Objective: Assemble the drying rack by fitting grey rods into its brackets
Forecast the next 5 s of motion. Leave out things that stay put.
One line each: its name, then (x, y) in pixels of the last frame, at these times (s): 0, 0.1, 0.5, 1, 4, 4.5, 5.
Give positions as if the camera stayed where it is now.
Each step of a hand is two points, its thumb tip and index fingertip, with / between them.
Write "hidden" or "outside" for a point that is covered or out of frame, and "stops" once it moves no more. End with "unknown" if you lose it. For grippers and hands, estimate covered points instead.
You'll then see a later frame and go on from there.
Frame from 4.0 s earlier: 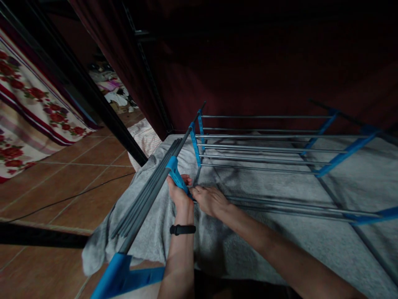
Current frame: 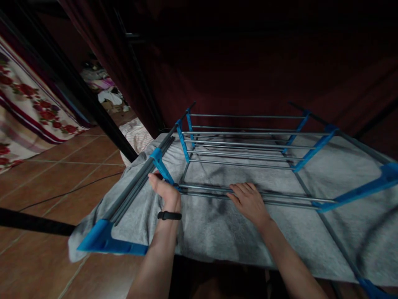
left hand: (150, 176)/(161, 172) (151, 178)/(156, 174) (193, 180)/(194, 175) (221, 191)/(217, 188) unknown
right hand: (229, 195)/(229, 189) (235, 193)/(233, 186) (294, 190)/(289, 186) (344, 211)/(348, 208) (251, 211)/(252, 217) (263, 209)/(261, 209) (307, 214)/(300, 205)

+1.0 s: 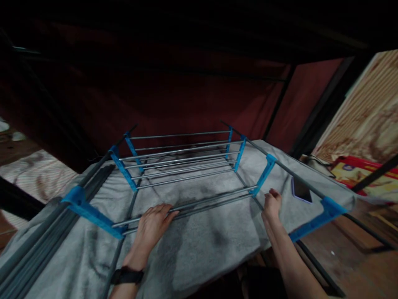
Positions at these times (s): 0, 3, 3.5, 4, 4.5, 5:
grey metal rod: hidden hidden hidden (210, 233) (198, 227) (201, 222)
right hand: (264, 193)/(266, 189) (210, 221)/(211, 226) (216, 214)/(214, 215) (240, 205)/(235, 199) (240, 204)/(241, 203) (227, 208)/(228, 205)

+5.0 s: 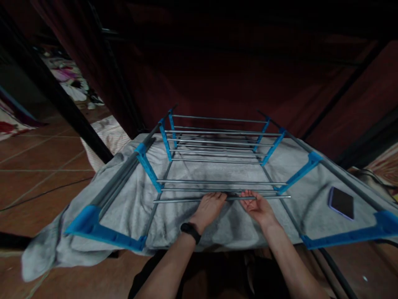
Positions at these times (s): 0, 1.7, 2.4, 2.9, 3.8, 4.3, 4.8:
grey metal rod: (222, 199) (222, 197) (222, 197) (224, 197) (230, 196) (230, 197) (229, 194)
left hand: (224, 203)/(226, 199) (220, 199)/(218, 199) (217, 198)/(216, 198) (219, 198)/(220, 198) (217, 199)/(216, 198) (216, 200)/(214, 198) (211, 197)/(208, 197)

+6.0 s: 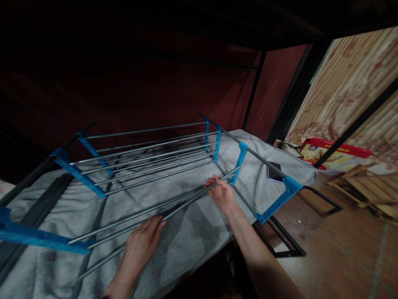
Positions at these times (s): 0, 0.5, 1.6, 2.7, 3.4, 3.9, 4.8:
grey metal rod: (177, 210) (174, 212) (185, 205) (163, 207) (172, 219) (178, 219) (182, 221)
left hand: (163, 225)/(163, 220) (165, 223)/(165, 220) (152, 232)/(153, 229) (151, 242)/(159, 227) (170, 225)/(176, 218) (173, 227)/(172, 223) (170, 232)/(171, 228)
right hand: (216, 180)/(215, 179) (184, 207)/(181, 204) (176, 211)/(174, 209) (178, 211)/(169, 209) (191, 211)/(188, 212) (191, 217)/(190, 215) (194, 218)/(195, 217)

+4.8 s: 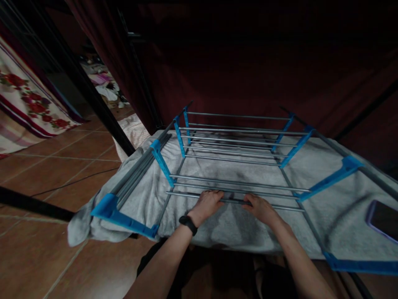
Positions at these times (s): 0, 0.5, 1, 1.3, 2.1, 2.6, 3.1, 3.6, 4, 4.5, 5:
grey metal rod: (233, 201) (233, 198) (230, 195) (228, 193) (227, 190) (236, 188) stops
left hand: (223, 204)/(223, 201) (223, 200)/(223, 197) (222, 195)/(220, 194) (222, 196)/(218, 195) (216, 193)/(215, 191) (217, 192)/(215, 188) (214, 191)/(213, 187) (215, 192)/(214, 189) stops
right hand: (244, 206)/(244, 204) (244, 202)/(242, 201) (250, 199)/(247, 197) (257, 198)/(252, 194) (305, 193)/(307, 184) (300, 182)/(295, 181) (303, 184)/(303, 189) (305, 184)/(305, 191) (308, 184)/(307, 190) (310, 183)/(309, 187) (309, 185)/(307, 185)

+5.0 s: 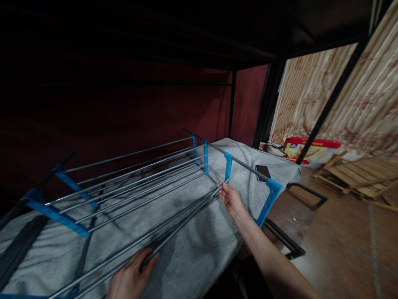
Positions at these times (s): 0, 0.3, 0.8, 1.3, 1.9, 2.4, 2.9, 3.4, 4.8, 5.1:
grey metal rod: (175, 229) (175, 230) (177, 233) (176, 233) (177, 230) (182, 234) (176, 234) (162, 229) (176, 221) (176, 221)
left hand: (152, 257)/(152, 252) (151, 258)/(152, 253) (153, 261)/(154, 256) (141, 270)/(144, 264) (102, 290)/(105, 280) (104, 291)/(100, 286) unknown
right hand: (222, 184)/(221, 184) (222, 185)/(222, 186) (222, 187)/(224, 190) (230, 185)/(230, 186) (236, 182)/(238, 181) (244, 183)/(244, 184) (242, 182)/(245, 187) (242, 183)/(246, 188) unknown

